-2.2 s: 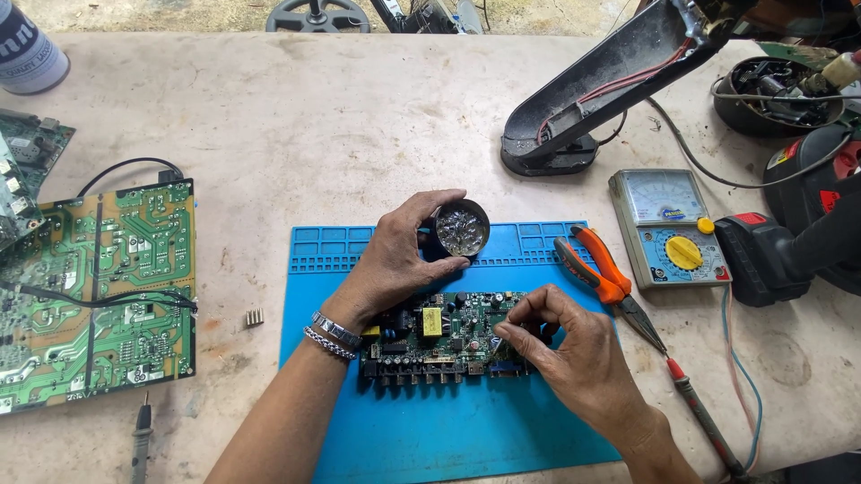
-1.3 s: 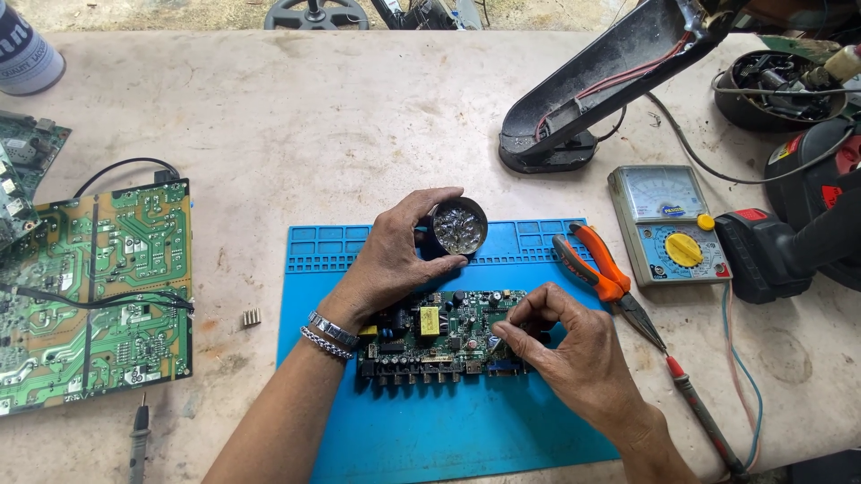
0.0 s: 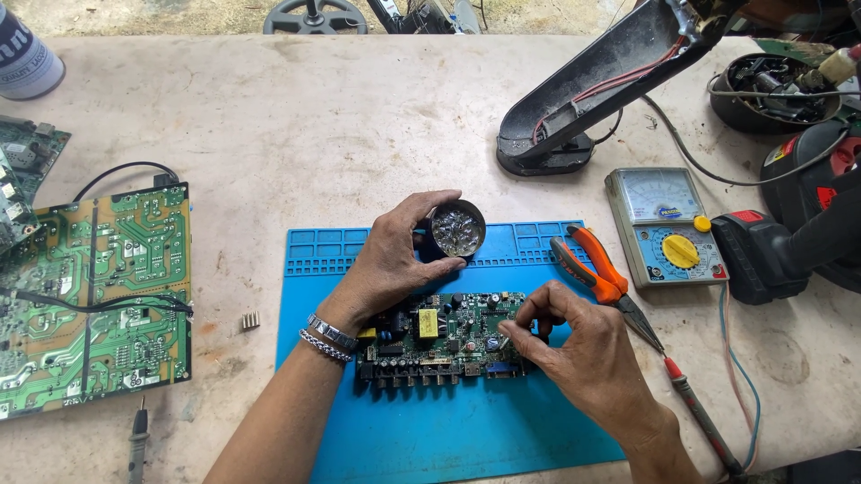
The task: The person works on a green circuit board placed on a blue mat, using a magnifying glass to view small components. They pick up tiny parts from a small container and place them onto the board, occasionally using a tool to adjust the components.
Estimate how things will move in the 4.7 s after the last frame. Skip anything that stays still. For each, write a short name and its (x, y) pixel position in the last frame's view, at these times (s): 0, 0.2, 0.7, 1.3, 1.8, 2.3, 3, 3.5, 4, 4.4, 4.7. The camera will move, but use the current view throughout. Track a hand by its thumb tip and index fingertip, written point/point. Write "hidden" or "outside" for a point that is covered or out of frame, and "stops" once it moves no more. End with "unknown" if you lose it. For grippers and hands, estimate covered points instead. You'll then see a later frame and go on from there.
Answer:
right hand: (505, 331)/(521, 323) (513, 319)/(530, 312) (494, 330)/(500, 325) (497, 329)/(505, 327) (498, 331)/(505, 329) (497, 331)/(503, 327) (495, 336)/(499, 333) (509, 319)/(514, 312) (515, 318)/(522, 312) (505, 325)/(515, 318) (511, 326)/(521, 319)

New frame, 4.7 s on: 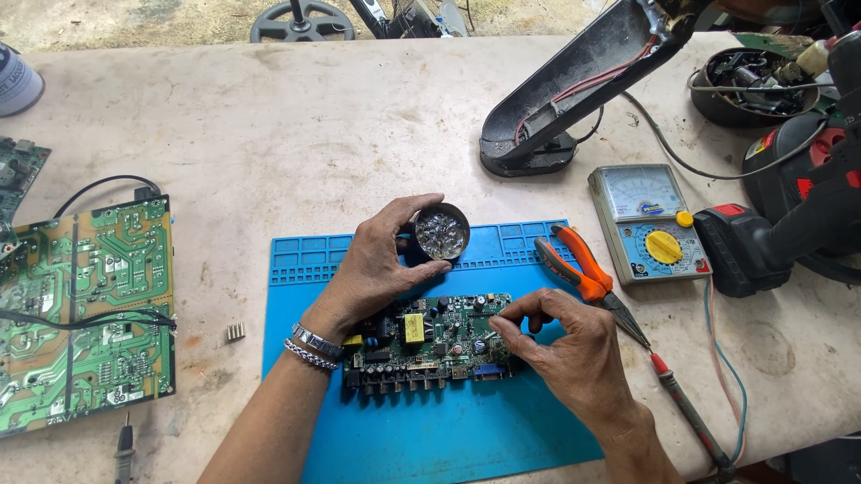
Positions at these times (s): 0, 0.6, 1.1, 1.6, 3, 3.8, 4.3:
right hand: (497, 328)/(506, 321) (493, 329)/(501, 313) (482, 329)/(488, 316) (474, 318)/(483, 306) (500, 353)/(501, 334) stops

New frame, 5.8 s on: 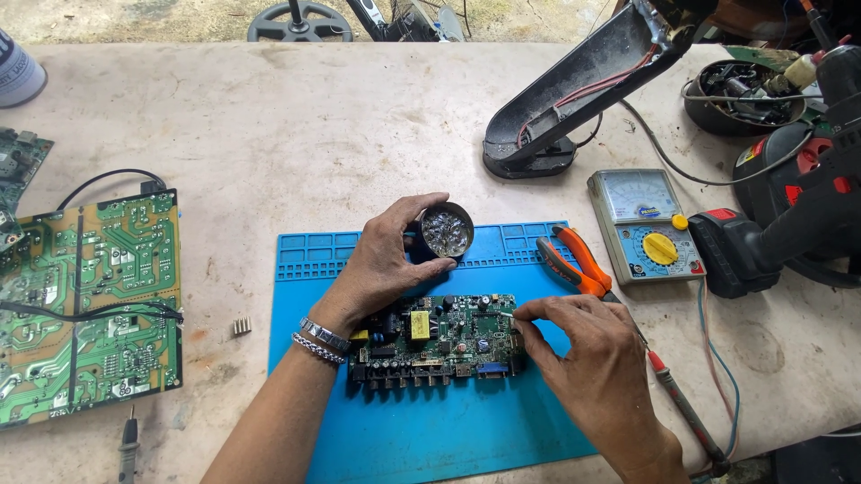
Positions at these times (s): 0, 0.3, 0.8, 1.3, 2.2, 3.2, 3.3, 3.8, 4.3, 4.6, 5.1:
thin small metal tool: (510, 320) (499, 322) (533, 296) (520, 313) (495, 336) (500, 345) (499, 344) (498, 347) (477, 330) (474, 333) (472, 336)
right hand: (520, 333)/(517, 317) (513, 341)/(510, 324) (538, 315)/(536, 288) (533, 322)/(525, 302) (508, 354)/(505, 336) (515, 358)/(510, 343) (515, 360)/(510, 345) (518, 353)/(507, 341) (488, 344)/(484, 328) (486, 346)/(481, 330) (489, 356)/(480, 338)

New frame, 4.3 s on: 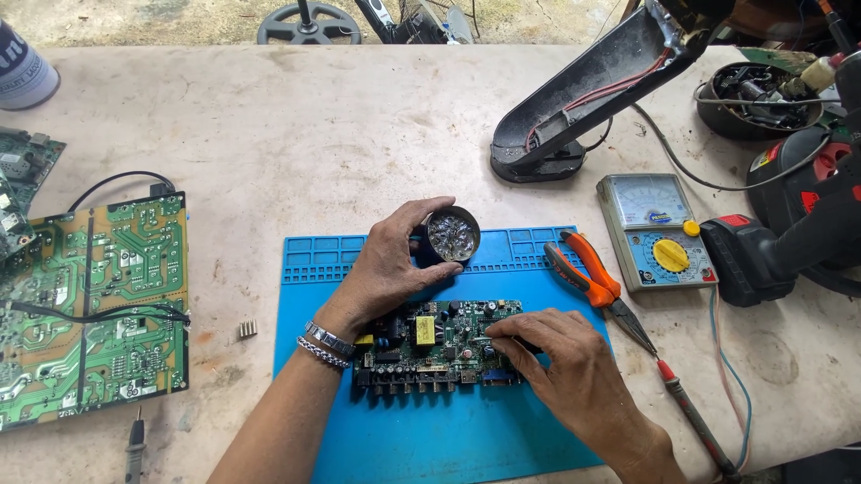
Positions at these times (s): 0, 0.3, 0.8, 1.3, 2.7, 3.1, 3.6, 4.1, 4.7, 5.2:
small round black tin of solder bits: (452, 235) (452, 236) (451, 237) (451, 237) (437, 227) (430, 222) (421, 210) (425, 207) (433, 214) (436, 221)
thin small metal tool: (483, 337) (480, 340) (478, 343) (481, 344) (526, 352) (516, 300) (490, 223) (499, 231) (487, 226) (472, 220)
green circuit board with yellow transformer: (441, 347) (441, 347) (441, 347) (441, 347) (441, 339) (432, 329) stops
left hand: (461, 270)/(453, 201) (460, 270)/(454, 202) (459, 270)/(452, 202) (460, 270)/(453, 201) (446, 256)/(440, 194) (439, 251)/(429, 187) (433, 240)/(420, 182) (440, 235)/(426, 176) (446, 247)/(436, 183) (448, 253)/(437, 183)
right hand: (494, 351)/(490, 335) (492, 354)/(488, 337) (496, 363)/(487, 346) (500, 366)/(490, 349) (531, 372)/(539, 353) (526, 321)/(530, 297) (505, 242)/(507, 224) (512, 245)/(517, 228) (500, 239)/(499, 219) (489, 218)/(482, 214)

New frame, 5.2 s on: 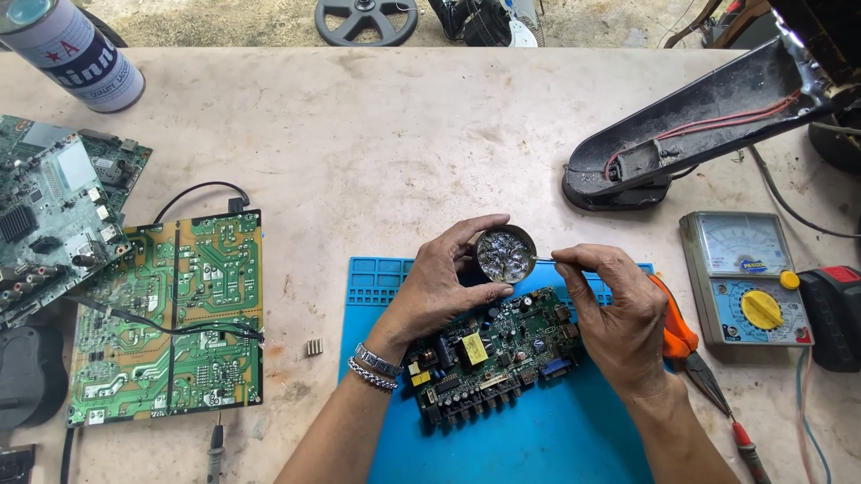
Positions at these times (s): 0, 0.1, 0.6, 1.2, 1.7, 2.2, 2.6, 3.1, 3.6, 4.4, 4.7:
thin small metal tool: (543, 259) (540, 259) (528, 260) (523, 266) (585, 323) (589, 328) (594, 324) (585, 327) (607, 323) (589, 324) (589, 325)
right hand: (562, 260)/(555, 255) (559, 261)/(552, 257) (545, 265)/(537, 258) (537, 270)/(530, 269) (601, 341)/(602, 311) (609, 347)/(609, 323) (611, 343)/(613, 316) (603, 345)/(604, 320) (621, 344)/(626, 322) (605, 342)/(607, 319) (605, 343)/(609, 320)

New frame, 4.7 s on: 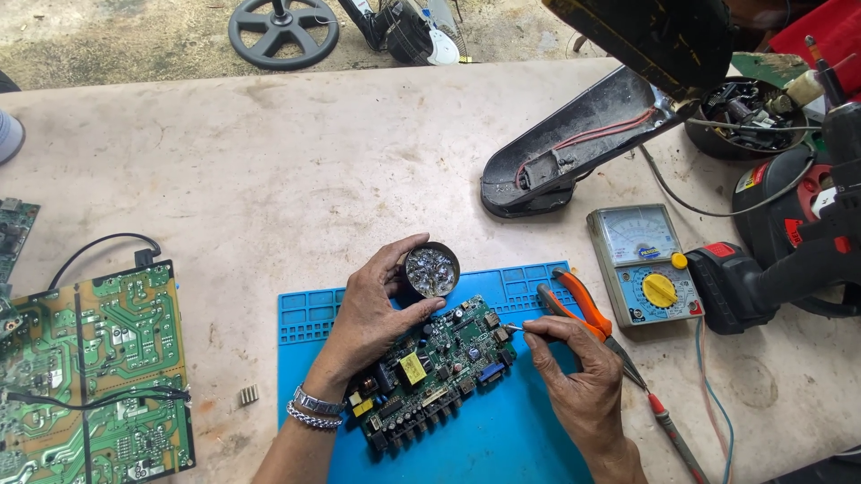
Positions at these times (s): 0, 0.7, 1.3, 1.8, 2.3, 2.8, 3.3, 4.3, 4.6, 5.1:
thin small metal tool: (515, 328) (483, 320) (491, 327) (484, 333) (485, 332) (487, 332) (487, 321) stops
right hand: (531, 343)/(532, 321) (499, 339)/(492, 317) (507, 346)/(504, 322) (503, 354)/(495, 332) (504, 354)/(494, 331) (504, 358)/(489, 338) (501, 341)/(497, 317) (495, 342)/(490, 322) (498, 344)/(491, 327) (493, 350)/(488, 324)

